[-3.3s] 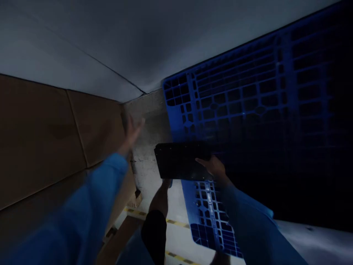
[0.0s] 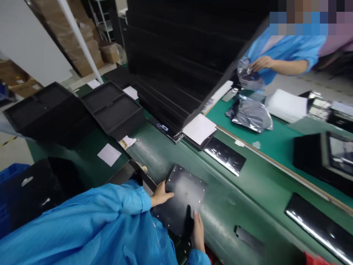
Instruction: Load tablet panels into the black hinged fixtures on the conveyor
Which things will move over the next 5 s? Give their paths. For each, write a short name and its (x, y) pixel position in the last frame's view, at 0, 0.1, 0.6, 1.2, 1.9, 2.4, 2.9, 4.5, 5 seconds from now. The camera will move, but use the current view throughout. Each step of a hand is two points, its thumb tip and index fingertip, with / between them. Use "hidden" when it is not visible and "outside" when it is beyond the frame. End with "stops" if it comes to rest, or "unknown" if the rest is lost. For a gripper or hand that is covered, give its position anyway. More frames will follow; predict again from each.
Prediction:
black hinged fixture: hidden hidden hidden (180, 177) (199, 191) (205, 193) (187, 175) stops
glossy black tablet panel: (225, 155) (225, 155) (225, 155) (225, 155) (225, 155) (225, 155) (225, 155) (233, 161) (229, 184)
glossy black tablet panel: hidden hidden hidden hidden hidden (216, 197) hidden (120, 107) (123, 111)
small flat gray pry tool: (250, 240) (250, 240) (250, 240) (250, 240) (214, 209) (222, 206) (228, 210) stops

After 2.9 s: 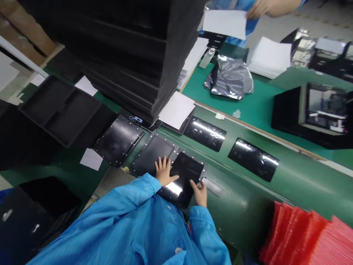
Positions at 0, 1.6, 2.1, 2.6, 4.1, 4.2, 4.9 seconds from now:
black hinged fixture: (168, 166) (166, 167) (166, 167) (166, 167) (167, 167) (167, 167) (166, 174)
glossy black tablet panel: (205, 133) (212, 138) (209, 163) (205, 196) (182, 176) (182, 177) (180, 182)
glossy black tablet panel: hidden (69, 118) (78, 119) (78, 116) (72, 119) stops
left hand: (178, 176)/(169, 159) (85, 121)/(73, 114) (75, 122)/(71, 122) (93, 116)/(89, 112) (163, 187)/(169, 173) (163, 186)/(167, 171) (184, 151)/(183, 141)

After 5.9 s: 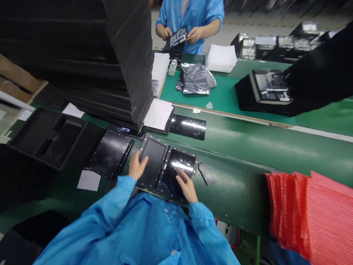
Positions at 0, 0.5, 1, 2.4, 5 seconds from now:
black hinged fixture: (110, 154) (110, 154) (117, 157) (180, 171) (162, 170)
black hinged fixture: (164, 168) (183, 174) (178, 170) hidden hidden
left hand: (147, 159)/(143, 151) (177, 206)/(178, 195) (109, 153)/(101, 151) (195, 194)/(187, 169) (115, 169)/(119, 169)
right hand: (178, 176)/(177, 169) (198, 178)/(194, 176) (134, 162)/(134, 163) (205, 182)/(198, 172) unknown

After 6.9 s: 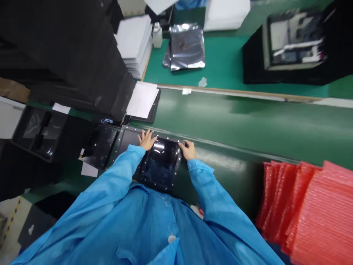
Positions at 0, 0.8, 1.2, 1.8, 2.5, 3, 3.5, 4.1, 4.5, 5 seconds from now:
black hinged fixture: (147, 158) (145, 159) (134, 161) (162, 168) (158, 160) (158, 160) hidden hidden hidden hidden
black hinged fixture: (99, 146) (99, 146) (99, 146) (99, 146) (113, 155) (153, 162) (161, 160) (158, 160) (163, 164) (183, 158)
glossy black tablet panel: (162, 162) (161, 164) (149, 162) hidden hidden hidden hidden hidden hidden hidden
glossy black tablet panel: hidden hidden hidden hidden hidden hidden hidden hidden (163, 169) (108, 158)
small flat gray pry tool: (198, 169) (198, 169) (198, 169) (198, 169) (198, 169) (198, 169) (191, 164) (187, 169) (197, 172) (197, 172)
left hand: (155, 139)/(153, 133) (146, 178)/(151, 170) (123, 157)/(123, 149) (159, 196)/(162, 189) (101, 153)/(98, 151) (133, 159)/(130, 153) (174, 182)/(169, 161) (171, 186)/(167, 160) (142, 177)/(144, 154) (104, 160)/(113, 151)
right hand: (178, 144)/(180, 143) (166, 154)/(164, 146) (140, 163)/(146, 158) (183, 168)/(181, 166) (112, 157)/(117, 155) (143, 171)/(150, 165) (190, 170)/(196, 161) (186, 173)/(186, 162) (171, 175)/(171, 166) (114, 172)/(121, 162)

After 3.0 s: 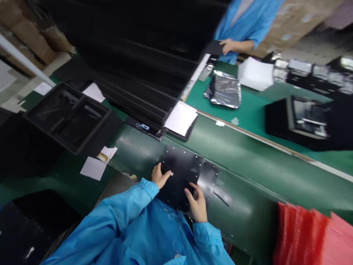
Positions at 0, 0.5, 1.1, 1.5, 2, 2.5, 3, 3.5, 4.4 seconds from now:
black hinged fixture: (178, 177) (181, 176) (176, 175) (179, 180) (196, 178) (196, 178) (196, 178) (166, 171) (169, 167)
glossy black tablet panel: hidden hidden hidden (212, 192) (170, 168) (81, 125) stops
small flat gray pry tool: (223, 196) (218, 190) (214, 194) (224, 200) stops
left hand: (169, 171)/(161, 163) (211, 207)/(205, 183) (212, 212)/(210, 183) (190, 196)/(191, 171) (157, 168)/(158, 159) (85, 138)/(93, 129) (108, 131)/(109, 131) (169, 209)/(168, 188) (167, 204)/(168, 198)
right hand: (185, 188)/(187, 183) (223, 196)/(227, 189) (221, 199)/(220, 188) (219, 201)/(210, 189) (183, 188)/(178, 176) (147, 168)/(146, 164) (172, 185)/(169, 179) (223, 189)/(218, 179) (225, 178)/(216, 175)

